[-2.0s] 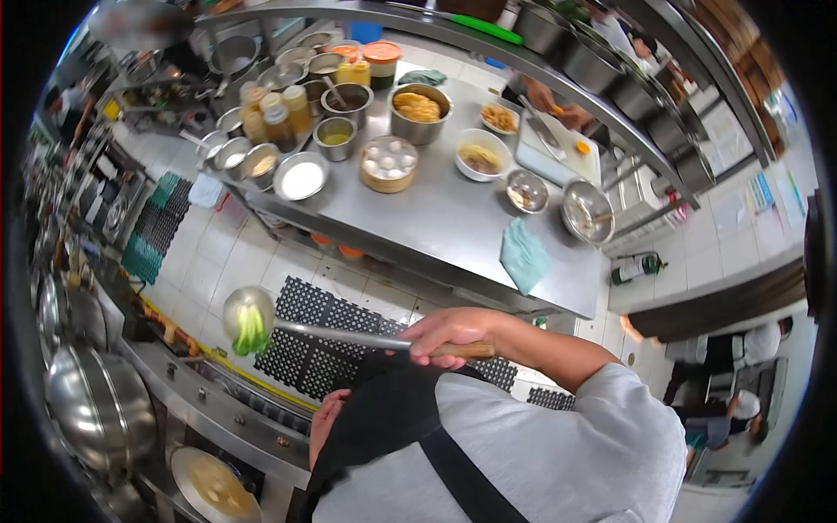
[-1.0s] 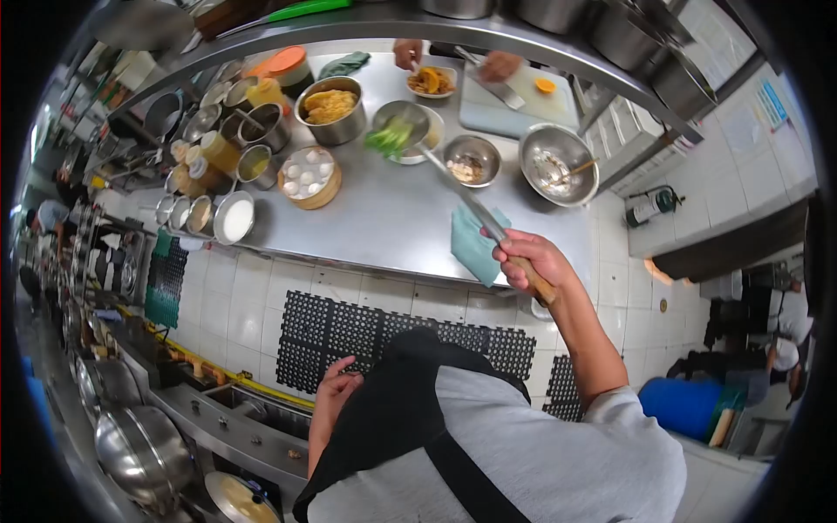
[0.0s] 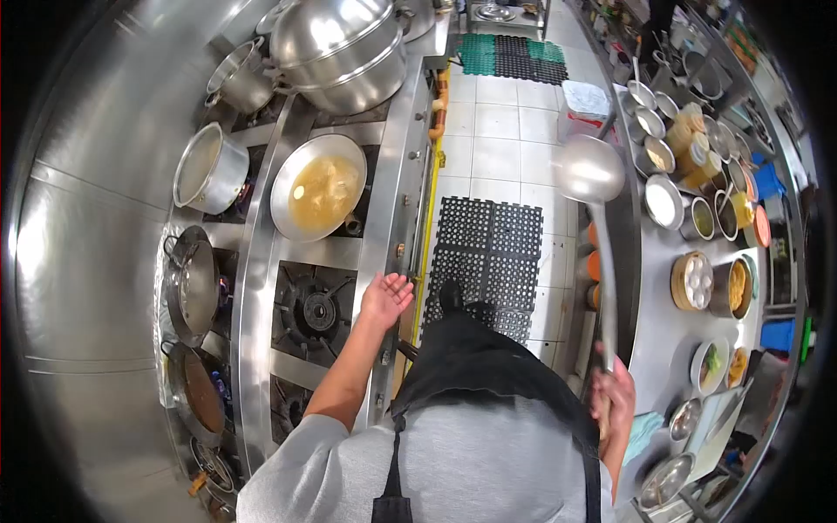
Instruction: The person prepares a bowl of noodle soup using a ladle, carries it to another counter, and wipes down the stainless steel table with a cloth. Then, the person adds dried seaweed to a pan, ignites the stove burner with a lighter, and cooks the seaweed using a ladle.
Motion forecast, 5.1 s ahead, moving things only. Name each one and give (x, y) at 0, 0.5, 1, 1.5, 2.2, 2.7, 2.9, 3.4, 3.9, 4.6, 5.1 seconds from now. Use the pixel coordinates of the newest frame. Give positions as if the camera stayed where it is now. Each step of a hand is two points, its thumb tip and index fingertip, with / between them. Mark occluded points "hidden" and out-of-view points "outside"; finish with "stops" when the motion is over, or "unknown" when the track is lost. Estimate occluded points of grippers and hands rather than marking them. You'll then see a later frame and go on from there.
long steel ladle with wooden handle: (605, 261) (375, 208) (349, 220) (343, 231) stops
bamboo steamer basket of white dumplings: (693, 281) (693, 281) (693, 281) (688, 288) (721, 246) (584, 31) outside (327, 16) (306, 41) (321, 32) (327, 37)
large domed steel steamer lid: (330, 29) (330, 29) (330, 29) (330, 29) (330, 29) (336, 29) (312, 20) (259, 36) (243, 35) (267, 26) (275, 20)
left hand: (381, 273)/(396, 278) (380, 222)/(406, 223) (383, 228)/(392, 229) (375, 240)/(377, 247) (345, 13)/(326, 13) outside outside (225, 3)/(231, 8) (220, 3)/(226, 10) outside/(234, 7) outside/(237, 4)
right hand: (603, 377)/(602, 346) (394, 227)/(395, 215) (663, 253)/(678, 256) (708, 297)/(706, 298) (750, 244)/(750, 247) outside outside outside (317, 16)/(321, 18) (328, 7)/(332, 9) (330, 8)/(333, 11)

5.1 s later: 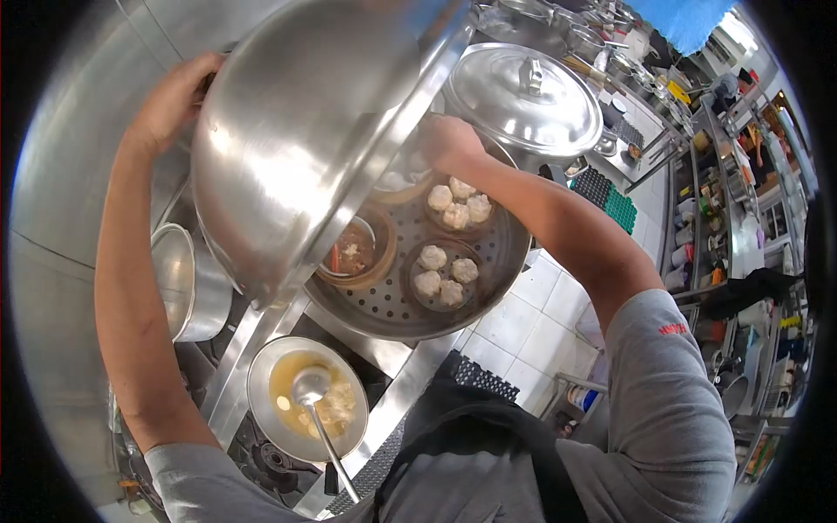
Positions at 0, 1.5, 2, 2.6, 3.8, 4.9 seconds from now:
long steel ladle with wooden handle: (328, 443) (328, 443) (328, 443) (328, 443) (328, 443) (367, 451)
bamboo steamer basket of white dumplings: (399, 170) (398, 183) (410, 190) hidden hidden hidden
large domed steel steamer lid: (314, 137) (316, 149) (332, 148) (415, 221) (377, 265) (377, 265)
left hand: (218, 56)/(236, 74) (230, 53)/(242, 75) (233, 53)/(249, 70) (412, 132)/(381, 114) (355, 505)/(359, 503) outside/(276, 521)
right hand: (428, 137)/(431, 139) (418, 143)/(420, 144) (408, 143)/(406, 143) (596, 380)/(599, 368) (386, 497)/(378, 502) (373, 507)/(378, 503)

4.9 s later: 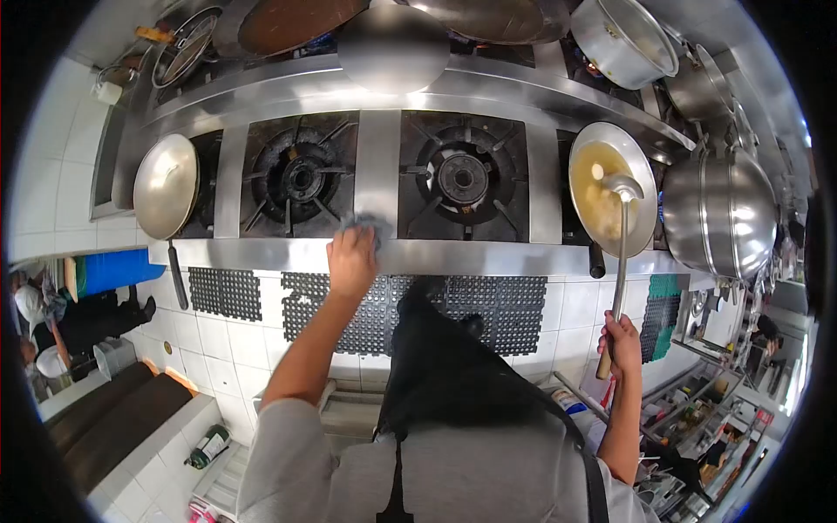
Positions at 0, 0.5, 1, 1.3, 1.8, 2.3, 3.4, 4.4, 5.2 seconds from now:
long steel ladle with wooden handle: (621, 268) (622, 267) (624, 269) (631, 275) (633, 282) (644, 284) (645, 285) (630, 274) (626, 285)
small grey-blue cloth: (360, 229) (394, 96) (547, 120) (547, 249) (236, 231) stops
left hand: (370, 247)/(371, 231) (395, 105)/(389, 97) (551, 141)/(550, 135) (541, 272)/(549, 260) (239, 234)/(229, 228) (516, 314)/(511, 305) (532, 284)/(521, 277) (604, 247)/(606, 258) (560, 278)/(565, 303)
right hand: (608, 316)/(606, 317) (617, 323)/(618, 313) (622, 326)/(624, 313) (632, 329)/(634, 315) (625, 325)/(626, 333) (630, 328)/(627, 325) (634, 323)/(631, 320) (622, 339)/(620, 336) (625, 345)/(622, 344)

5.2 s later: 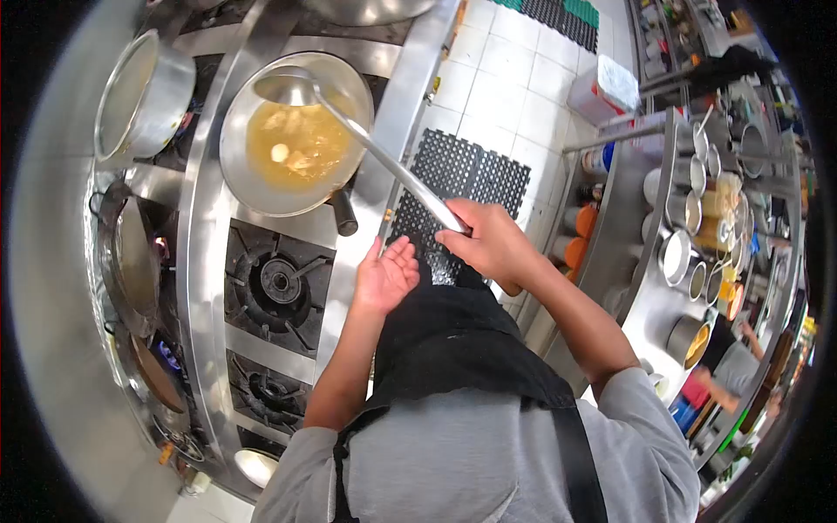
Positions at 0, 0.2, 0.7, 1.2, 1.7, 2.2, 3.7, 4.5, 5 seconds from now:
long steel ladle with wooden handle: (392, 163) (388, 177) (412, 214) (404, 148) (361, 137) (364, 130) (534, 366) (581, 493) (611, 491)
steel pan with black handle: (297, 133) (297, 133) (297, 133) (298, 131) (293, 133) (290, 137) (408, 196) (602, 373) (631, 392)
left hand: (374, 236)/(403, 239) (397, 214)/(412, 215) (383, 218)/(393, 214) (335, 193)/(352, 194) (335, 194)/(348, 205) (323, 216)/(330, 225) (394, 349)/(393, 348) (538, 447)/(537, 447) (588, 432)/(588, 432)
right hand: (446, 237)/(452, 227) (445, 242)/(438, 225) (452, 275)/(453, 261) (453, 226)/(455, 211) (412, 209)/(423, 199) (415, 169)/(418, 170) (534, 400)/(518, 395) (565, 507)/(561, 494) (595, 506)/(596, 496)

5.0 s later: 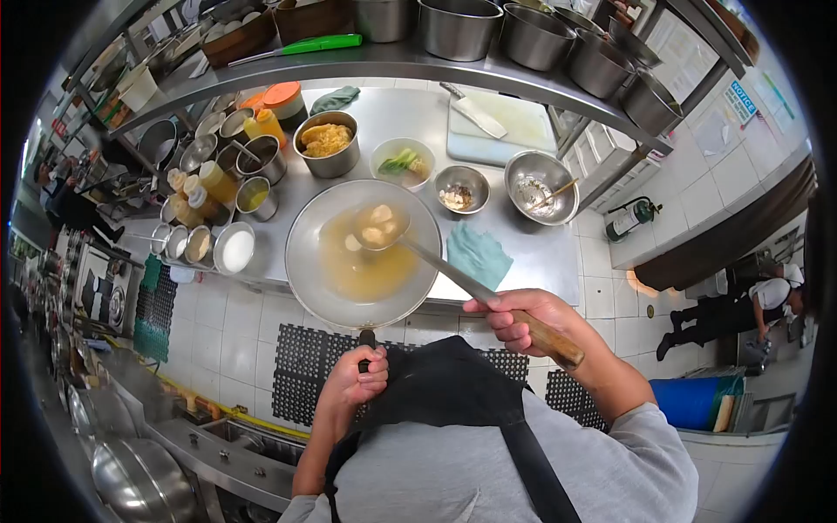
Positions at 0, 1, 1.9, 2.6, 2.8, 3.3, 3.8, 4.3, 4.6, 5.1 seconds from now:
long steel ladle with wooden handle: (460, 278) (462, 190) (449, 265) (472, 199) (477, 178) (470, 181) (436, 227) (438, 223) (442, 215) (448, 204)
steel pan with black handle: (362, 254) (340, 249) (348, 243) (361, 217) (359, 214) (354, 214) (367, 192) (388, 171) (399, 160) (409, 151)
left hand: (375, 357)/(376, 356) (369, 342)/(369, 343) (379, 326)/(376, 333) (387, 304)/(385, 308) (387, 301)/(385, 305) (379, 295)/(378, 300) (388, 271)/(387, 277) (405, 244)/(405, 248) (413, 227)/(413, 232) (424, 207)/(422, 211)
right hand: (495, 300)/(472, 309) (487, 236)/(486, 221) (497, 272)/(480, 286) (515, 211)/(497, 225) (517, 192)/(500, 204) (498, 216)/(490, 208) (507, 246)/(485, 228) (510, 245)/(488, 228) (509, 242)/(490, 225) (511, 233)/(492, 217)

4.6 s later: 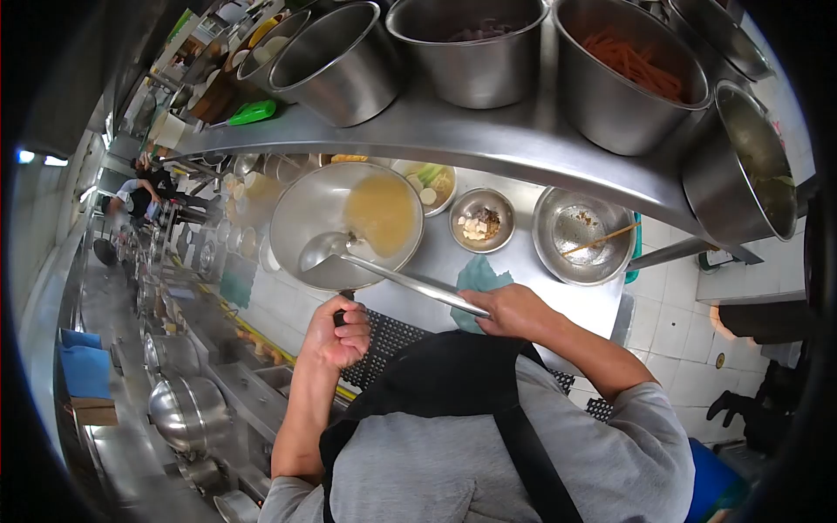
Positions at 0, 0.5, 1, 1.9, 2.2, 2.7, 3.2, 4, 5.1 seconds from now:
long steel ladle with wooden handle: (405, 280) (413, 268) (410, 265) (409, 265) (410, 264) (393, 279) (329, 314) (372, 427) hidden
steel pan with black handle: (347, 226) (357, 215) (355, 214) (352, 214) (352, 214) (355, 224) (327, 316) outside outside
left hand: (350, 303)/(347, 309) (361, 285)/(356, 291) (359, 281)/(350, 290) (356, 278)/(349, 284) (356, 277)/(349, 284) (348, 307)/(348, 310) (350, 409)/(353, 410) outside outside
right hand: (484, 320)/(467, 294) (489, 309)/(473, 284) (485, 309)/(469, 282) (475, 305)/(459, 280) (475, 304)/(458, 279) (464, 317)/(444, 294) (409, 355)/(389, 323) (400, 439)/(400, 432) (436, 362)/(439, 362)

